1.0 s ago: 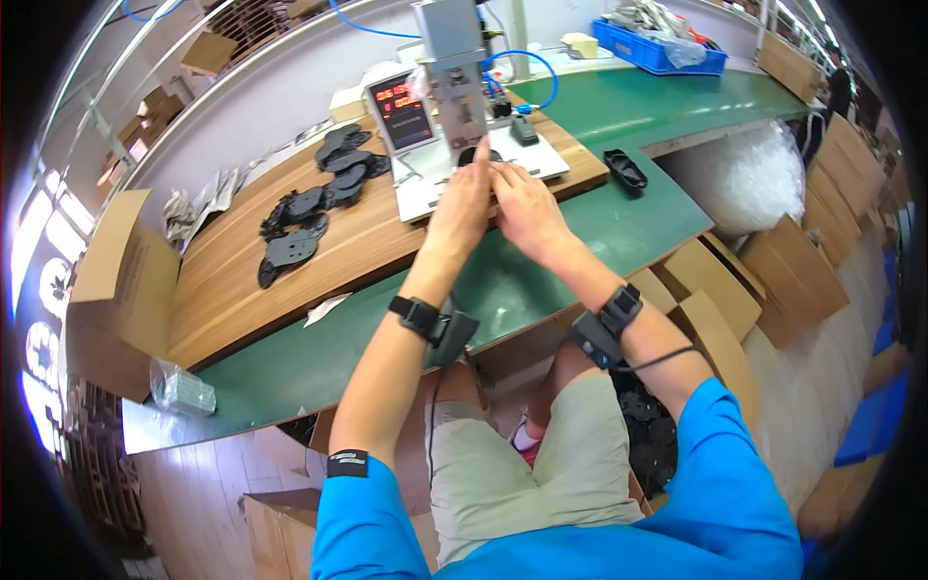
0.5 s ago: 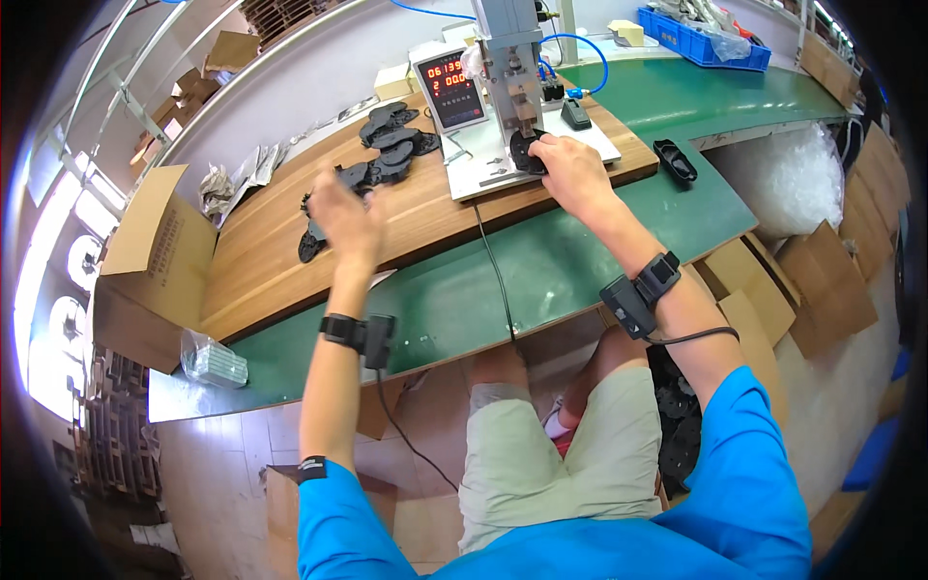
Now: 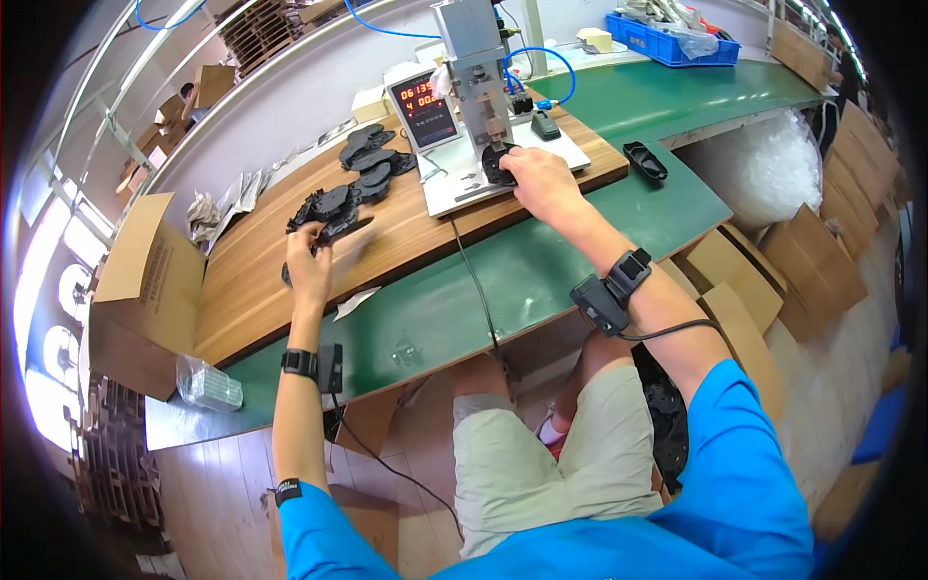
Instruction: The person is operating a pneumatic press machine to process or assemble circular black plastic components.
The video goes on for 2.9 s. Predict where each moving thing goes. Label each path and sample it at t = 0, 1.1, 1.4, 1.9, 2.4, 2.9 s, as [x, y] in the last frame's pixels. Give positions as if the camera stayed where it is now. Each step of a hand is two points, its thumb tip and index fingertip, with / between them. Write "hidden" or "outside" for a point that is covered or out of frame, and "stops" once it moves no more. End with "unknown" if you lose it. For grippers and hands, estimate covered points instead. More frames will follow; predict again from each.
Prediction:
black round plastic component: [497, 162] [551, 178] [655, 334] hidden hidden hidden
black round plastic component: [341, 229] [491, 174] [504, 156] [498, 157] stops
left hand: [323, 247]/[311, 229] [477, 205]/[488, 179] [500, 187]/[509, 166] [500, 187]/[507, 172] [491, 203]/[487, 153] [355, 261]/[345, 240]
right hand: [519, 175]/[508, 174] [565, 193]/[560, 170] [661, 344]/[662, 325] [606, 312]/[602, 292] [523, 177]/[511, 166] [527, 178]/[509, 171]

